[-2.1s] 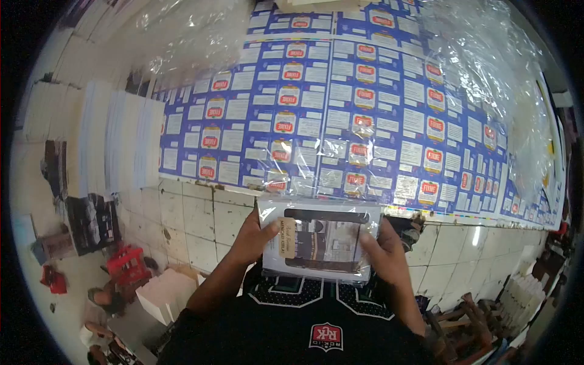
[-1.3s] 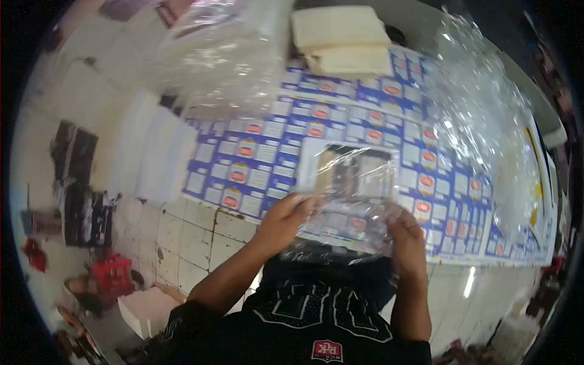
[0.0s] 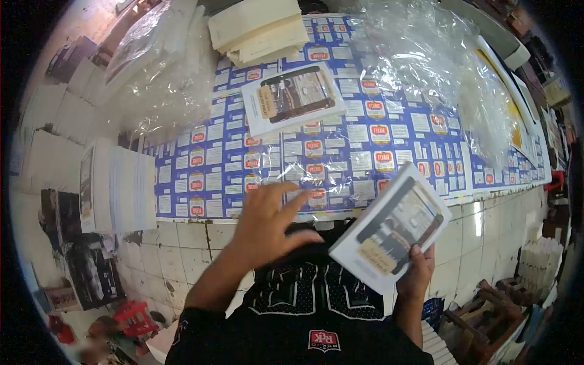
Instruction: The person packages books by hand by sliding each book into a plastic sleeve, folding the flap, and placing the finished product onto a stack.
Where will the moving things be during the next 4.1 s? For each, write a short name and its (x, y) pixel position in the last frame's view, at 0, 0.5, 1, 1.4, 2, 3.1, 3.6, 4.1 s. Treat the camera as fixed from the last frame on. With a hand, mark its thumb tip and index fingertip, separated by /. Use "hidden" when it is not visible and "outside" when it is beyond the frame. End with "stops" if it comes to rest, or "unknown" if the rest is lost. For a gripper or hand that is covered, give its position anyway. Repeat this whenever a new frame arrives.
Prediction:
white paperback book: (293, 99) (293, 99) (293, 99) (293, 99) (293, 99) (290, 101) (288, 164) hidden
white paperback book: (391, 228) (371, 245) (337, 232) (340, 221) (325, 204) (301, 166) (288, 87) hidden
clear plastic sleeve: (301, 151) (298, 151) (304, 153) (305, 151) (307, 154) (298, 145) (278, 88) hidden
left hand: (315, 229)/(307, 194) (293, 194)/(295, 192) (285, 202)/(277, 181) (274, 218)/(269, 206) (281, 223)/(270, 200) (262, 213)/(251, 199) (98, 65)/(111, 79) unknown
right hand: (412, 244)/(418, 222) (391, 262)/(387, 235) (354, 246)/(352, 227) (360, 231)/(357, 216) (338, 225)/(336, 212) (352, 199)/(362, 183) outside unknown

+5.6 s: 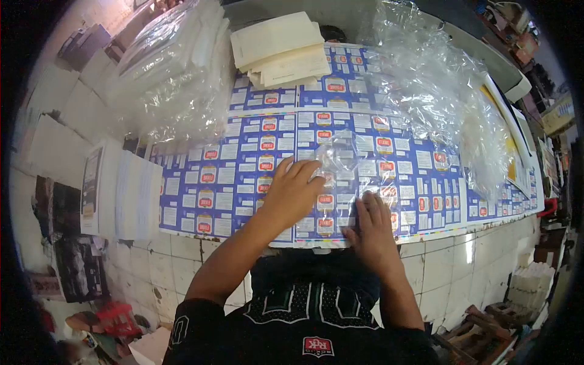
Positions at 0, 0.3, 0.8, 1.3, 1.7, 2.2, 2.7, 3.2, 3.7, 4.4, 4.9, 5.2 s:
clear plastic sleeve: (351, 178) (318, 173) (326, 177) (292, 179) (296, 187) (301, 197) (310, 188) (334, 199) (318, 182) (327, 185) stops
white paperback book: (91, 185) (91, 185) (91, 185) (91, 185) (91, 185) (91, 185) (91, 185) (91, 185) (91, 185) (158, 193) (411, 260) (407, 261)
left hand: (323, 186)/(320, 170) (248, 125)/(255, 130) (274, 125)/(276, 127) (239, 189)/(234, 183) (256, 218)/(244, 214) (265, 220)/(256, 213) (271, 211)/(264, 200) (292, 208)/(292, 191) (295, 220)/(282, 193) (160, 251)/(141, 229) (328, 271)/(333, 233) (303, 221)/(305, 208)
right hand: (350, 227)/(366, 197) (373, 231)/(378, 213) (393, 204)/(393, 186) (339, 155)/(342, 130) (295, 195)/(299, 189) (284, 218)/(284, 206) (322, 210)/(309, 193) (379, 233)/(379, 197) (361, 215)/(361, 188) (319, 298)/(315, 258) (426, 273)/(420, 255) (425, 270)/(430, 253)

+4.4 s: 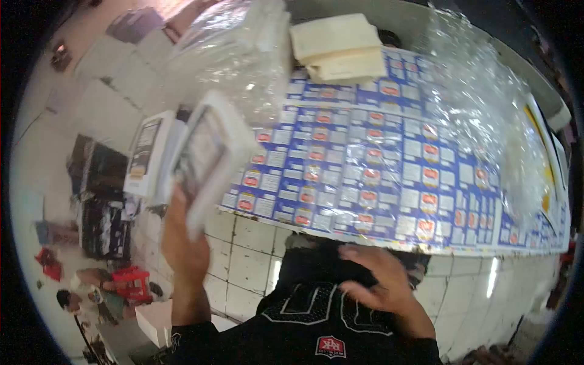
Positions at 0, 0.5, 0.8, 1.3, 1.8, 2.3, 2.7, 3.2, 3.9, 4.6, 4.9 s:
clear plastic sleeve: (372, 178) (372, 178) (375, 184) (378, 174) (377, 184) (376, 185) (366, 186) (353, 227) (352, 229) (359, 174) (362, 170)
white paperback book: (208, 160) (438, 271) (434, 271) (371, 265) (390, 245) (391, 242) (369, 219) (338, 267) (351, 225) (367, 135) (367, 135)
left hand: (199, 214)/(186, 188) (359, 264)/(372, 226) (345, 211)/(348, 199) (365, 204)/(363, 192) (335, 229)/(337, 222) (335, 237)/(331, 214) (328, 203)/(331, 197) (307, 258)/(310, 248) (311, 212)/(318, 215) (302, 218)/(300, 199) (157, 172)/(135, 154)
right hand: (346, 288)/(351, 246) (450, 288)/(447, 269) (450, 284)/(457, 269) (395, 273)/(403, 254) (410, 260)/(414, 249) (408, 256)/(416, 244) (382, 249)/(396, 230) (376, 267)/(377, 258) (391, 229)/(390, 222) (402, 221)/(406, 219) (438, 220)/(446, 210)

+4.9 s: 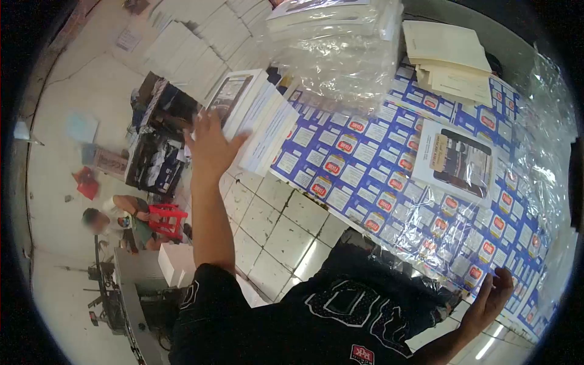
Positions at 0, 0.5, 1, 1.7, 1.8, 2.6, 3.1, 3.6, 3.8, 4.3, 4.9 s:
clear plastic sleeve: (438, 205) (438, 205) (455, 215) (452, 216) (452, 223) (445, 218) (447, 220) (447, 218) (447, 217) (451, 226) (449, 230)
white paperback book: (228, 102) (454, 266) (475, 307) (403, 313) (403, 310) (426, 297) (428, 297) (429, 295) (431, 297) (431, 290) (432, 273)
left hand: (234, 131)/(213, 106) (402, 283)/(424, 274) (415, 272)/(421, 258) (430, 249)/(430, 244) (427, 259)/(434, 251) (388, 255)/(388, 266) (392, 262)/(389, 268) (391, 261)/(392, 264) (392, 253)/(392, 261) (391, 266)/(391, 273) (390, 266)/(393, 265)
right hand: (490, 275)/(500, 268) (411, 332)/(458, 286) (481, 327)/(483, 316) (412, 327)/(432, 304) (415, 324)/(431, 305) (434, 316)/(444, 305) (433, 315)/(445, 304) (434, 316)/(447, 304) (436, 316)/(447, 306) (433, 311)/(446, 300) (438, 313)/(486, 283)

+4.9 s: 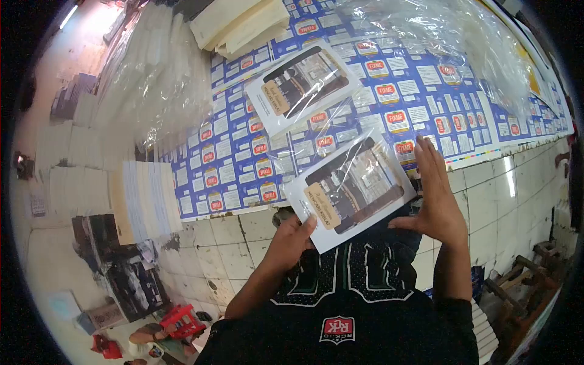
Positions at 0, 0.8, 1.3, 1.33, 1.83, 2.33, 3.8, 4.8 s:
clear plastic sleeve: (328, 141) (324, 128) (329, 133) (327, 129) (323, 130) (317, 134) (267, 119) (117, 60)
white paperback book: (302, 87) (302, 87) (302, 87) (302, 87) (303, 82) (298, 82) (279, 210) hidden
white paperback book: (351, 188) (342, 166) (349, 168) (347, 165) (332, 155) (322, 153) (267, 116) (112, 59)
left hand: (311, 214)/(319, 211) (322, 227)/(296, 218) (326, 217)/(293, 192) (325, 218)/(295, 192) (293, 205)/(282, 207) (284, 216)/(279, 208) (80, 170)/(113, 158) (80, 155)/(70, 151)
right hand: (398, 213)/(413, 148) (394, 191)/(411, 141) (399, 185)/(407, 137) (398, 185)/(404, 139) (396, 182)/(389, 164) (390, 212)/(381, 199) (407, 71)/(429, 70) (196, 63)/(208, 41)

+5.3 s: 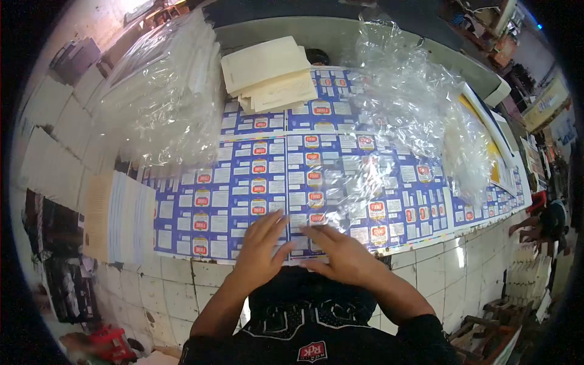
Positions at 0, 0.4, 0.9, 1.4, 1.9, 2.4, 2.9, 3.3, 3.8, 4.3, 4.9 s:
clear plastic sleeve: (351, 196) (325, 215) (335, 236) (305, 228) (310, 213) (316, 200) (316, 201) (316, 201) (316, 201) (346, 207) (321, 204)
white paperback book: (97, 215) (97, 215) (97, 215) (97, 215) (97, 215) (97, 215) (97, 215) (101, 217) (357, 255) (391, 271) (359, 273)
left hand: (291, 246)/(285, 219) (274, 230)/(270, 209) (289, 205)/(291, 216) (243, 183)/(240, 181) (253, 160)/(238, 145) (297, 200)/(298, 194) (211, 217)/(175, 182) (120, 237)/(98, 226) (296, 293)/(296, 265) (360, 252)/(353, 227) (331, 221)/(327, 223)
right hand: (311, 254)/(314, 221) (366, 204)/(375, 186) (396, 202)/(403, 180) (373, 197)/(371, 199) (391, 201)/(393, 213) (329, 217)/(334, 219) (388, 220)/(408, 202) (383, 226)/(386, 218) (375, 295)/(360, 262) (408, 279)/(411, 263) (379, 271)/(376, 255)

